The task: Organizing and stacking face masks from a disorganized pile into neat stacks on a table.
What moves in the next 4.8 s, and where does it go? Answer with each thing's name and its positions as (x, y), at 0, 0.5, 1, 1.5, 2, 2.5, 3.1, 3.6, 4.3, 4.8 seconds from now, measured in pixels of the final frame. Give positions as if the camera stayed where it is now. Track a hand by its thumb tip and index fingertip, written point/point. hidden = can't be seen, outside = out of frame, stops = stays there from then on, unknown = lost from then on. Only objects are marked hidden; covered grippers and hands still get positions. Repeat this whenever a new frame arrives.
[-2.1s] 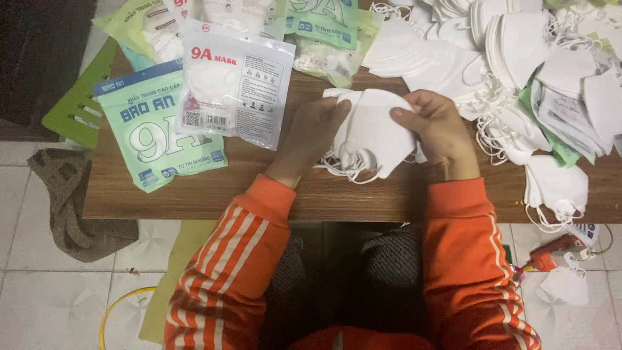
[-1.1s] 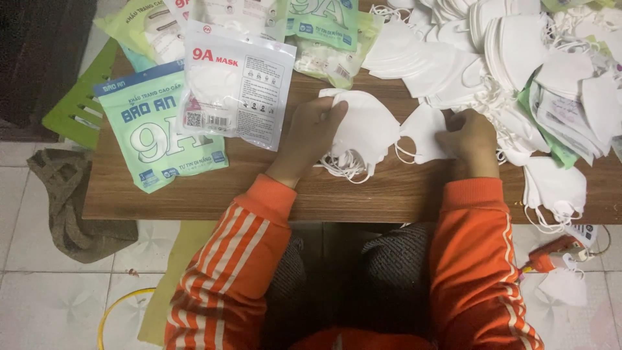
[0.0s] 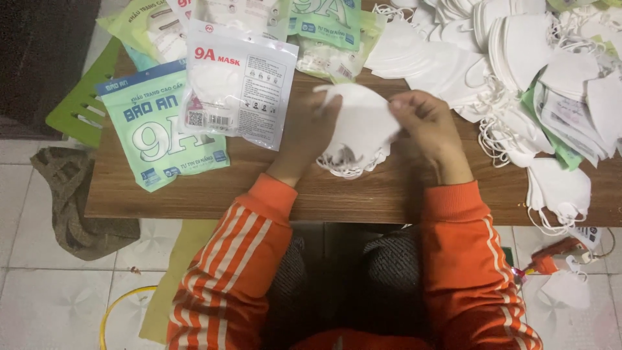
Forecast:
stack of white face masks: (356, 122) (328, 86) (365, 135) (358, 127) (359, 133) (370, 143) (354, 123) (353, 129) (355, 137) (359, 131)
small bunch of white masks: hidden (370, 138) (429, 141) (429, 153) stops
left hand: (341, 93)/(334, 112) (300, 70)/(303, 71) (348, 115)/(346, 118) (338, 103)/(333, 123) (355, 104)/(354, 124) (365, 116)/(361, 139) (331, 92)/(338, 108) (341, 98)/(337, 122) (352, 110)/(358, 117) (349, 106)/(348, 110)
right hand: (388, 104)/(388, 102) (368, 139)/(377, 135) (426, 142)/(443, 117) (439, 110)/(456, 109) (392, 119)/(396, 115) (375, 126)/(380, 121) (433, 137)/(441, 114) (424, 116)/(432, 105) (381, 119)/(387, 112) (399, 118)/(403, 111)

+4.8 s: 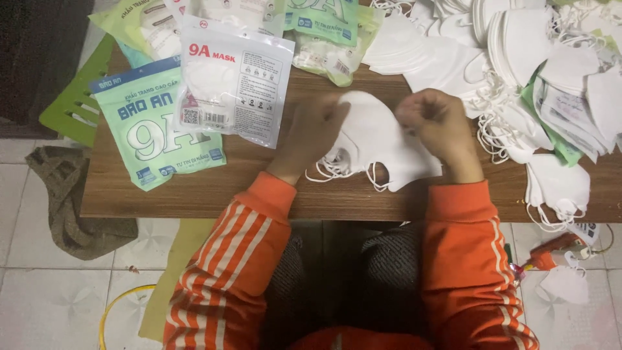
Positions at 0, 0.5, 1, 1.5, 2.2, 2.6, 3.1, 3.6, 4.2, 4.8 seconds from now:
stack of white face masks: (358, 128) (342, 111) (355, 132) (355, 126) (329, 86) (334, 94) (341, 115) (355, 123) (337, 110) (334, 110)
small bunch of white masks: (410, 163) (409, 143) (467, 143) stops
small bunch of white masks: hidden hidden hidden hidden (370, 128) (385, 122) hidden hidden (382, 121) (383, 120)
left hand: (347, 103)/(346, 107) (319, 80)/(325, 82) (350, 106)/(353, 109) (354, 98)/(354, 106) (300, 73)/(307, 60) (310, 77)/(322, 68) (333, 88)/(335, 88) (346, 93)/(342, 92) (317, 89)/(330, 75) (316, 96)/(328, 88)
right hand: (398, 115)/(401, 107) (422, 126)/(423, 119) (389, 113)/(396, 105) (376, 104)/(380, 103) (399, 133)/(393, 114) (414, 114)/(409, 108) (396, 101)/(398, 95) (379, 108)/(380, 104) (392, 125)/(402, 105) (408, 116)/(407, 102)

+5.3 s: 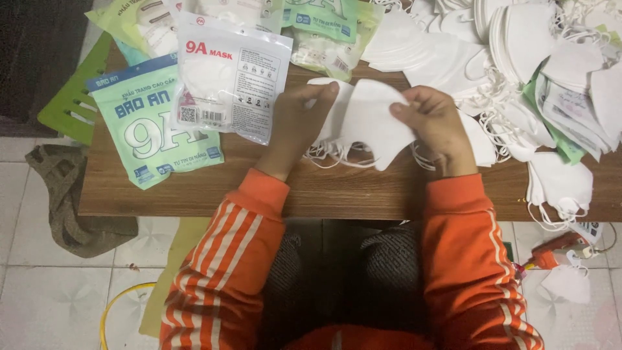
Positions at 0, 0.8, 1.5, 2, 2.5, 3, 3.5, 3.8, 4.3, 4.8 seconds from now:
stack of white face masks: (330, 115) (331, 107) (333, 110) (329, 109) (332, 120) (349, 126) (334, 104) (332, 103) (331, 107) (330, 111)
left hand: (339, 79)/(339, 85) (323, 87)/(326, 89) (320, 85)/(324, 91) (316, 85)/(321, 90) (327, 91)/(330, 97) (337, 96)/(338, 114) (314, 79)/(320, 82) (313, 78)/(320, 83) (316, 82)/(321, 87) (321, 88)/(325, 91)
right hand: (387, 105)/(393, 101) (395, 126)/(402, 105) (395, 127)/(400, 107) (401, 106)/(407, 99) (380, 105)/(386, 101) (367, 111)/(372, 105) (387, 120)/(400, 103) (398, 118)/(400, 106) (410, 96)/(408, 92) (393, 104)/(394, 98)

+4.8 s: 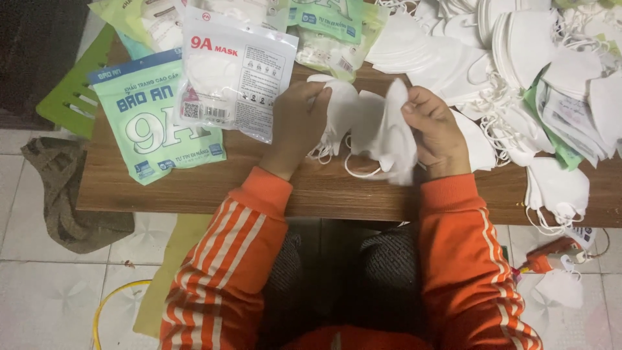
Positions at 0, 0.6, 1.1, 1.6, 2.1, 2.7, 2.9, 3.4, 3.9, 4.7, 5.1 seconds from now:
stack of white face masks: (335, 111) (351, 126) (337, 104) (331, 101) (353, 123) (340, 115) (342, 116) (337, 114) (350, 118) (370, 137) (362, 137)
small bunch of white masks: (474, 143) (474, 143) (474, 143) (474, 143) (474, 143) (474, 143) (474, 143) (474, 143) (474, 143) (447, 145) (453, 149)
small bunch of white masks: (387, 131) (384, 148) (376, 128) (399, 101) (364, 120) hidden hidden hidden hidden hidden hidden
white folded face mask: hidden hidden hidden (371, 96) (371, 96) (379, 102) (382, 102) (408, 81) (369, 110) hidden hidden
left hand: (327, 88)/(330, 91) (344, 92)/(345, 107) (324, 78)/(326, 82) (320, 78)/(323, 78) (336, 91)/(340, 93) (328, 93)/(329, 95) (329, 90)/(331, 91) (325, 92)/(327, 91) (336, 88)/(333, 89) (356, 113)/(350, 114) (347, 113)/(344, 106)
right hand: (398, 106)/(399, 101) (374, 108)/(374, 101) (392, 127)/(398, 109) (425, 97)/(428, 91) (376, 114)/(384, 103) (395, 101)/(402, 95) (388, 114)/(409, 97) (437, 82)/(439, 79) (380, 108)/(383, 106) (452, 142)/(476, 126) (480, 133)/(486, 124)

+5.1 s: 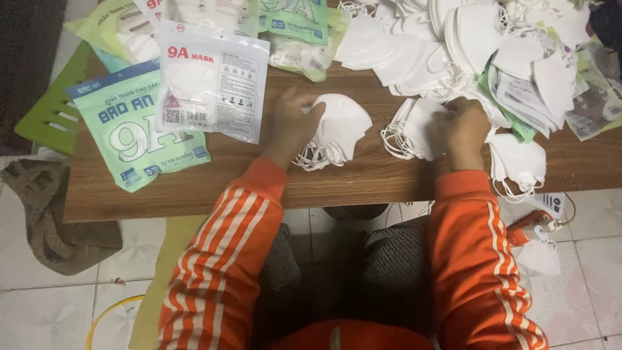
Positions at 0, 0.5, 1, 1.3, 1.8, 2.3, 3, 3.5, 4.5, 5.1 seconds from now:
stack of white face masks: (338, 126) (335, 118) (340, 128) (333, 126) (318, 119) (333, 124) (274, 65) (302, 88) (308, 100) (313, 102)
small bunch of white masks: (420, 128) (387, 128) (343, 123) hidden hidden hidden hidden hidden hidden hidden
small bunch of white masks: hidden hidden hidden hidden hidden hidden (313, 130) (359, 112) (358, 112) (364, 103)
left hand: (322, 105)/(319, 100) (324, 92)/(329, 87) (325, 100)/(330, 95) (317, 95)/(320, 93) (306, 89)/(309, 88) (325, 90)/(326, 87) (260, 69)/(260, 54) (290, 88)/(296, 74) (301, 87)/(300, 89) (300, 85)/(302, 88)
right hand: (445, 116)/(449, 108) (403, 103)/(407, 89) (360, 102)/(365, 93) (346, 98)/(349, 90) (384, 86)/(384, 81) (347, 97)/(348, 93) (324, 129)/(333, 112) (390, 108)/(387, 98) (375, 100)/(380, 90) (390, 85)/(391, 79)

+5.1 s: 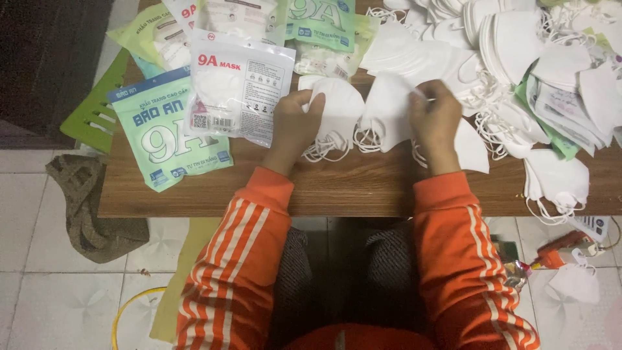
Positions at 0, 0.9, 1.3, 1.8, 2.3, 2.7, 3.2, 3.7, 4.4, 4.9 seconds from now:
stack of white face masks: (336, 112) (353, 128) (349, 124) (344, 119) (344, 117) (343, 118) (341, 116) (339, 117) (338, 118) (333, 116)
small bunch of white masks: (389, 112) (388, 123) (388, 123) (390, 120) (383, 125) (383, 124) (390, 124) (392, 123) (391, 123) (394, 115)
left hand: (324, 94)/(325, 97) (343, 104)/(343, 109) (331, 107)/(332, 109) (323, 102)/(324, 103) (322, 100)/(323, 103) (322, 99)/(323, 101) (319, 100)/(322, 103) (321, 99)/(323, 101) (324, 98)/(327, 101) (319, 97)/(321, 100)
right hand: (417, 95)/(419, 88) (374, 112)/(378, 106) (386, 103)/(390, 99) (406, 122)/(409, 103) (398, 128)/(403, 113) (399, 127)/(404, 113) (413, 121)/(413, 106) (417, 113)/(417, 99) (419, 113)/(418, 108) (420, 94)/(422, 85)

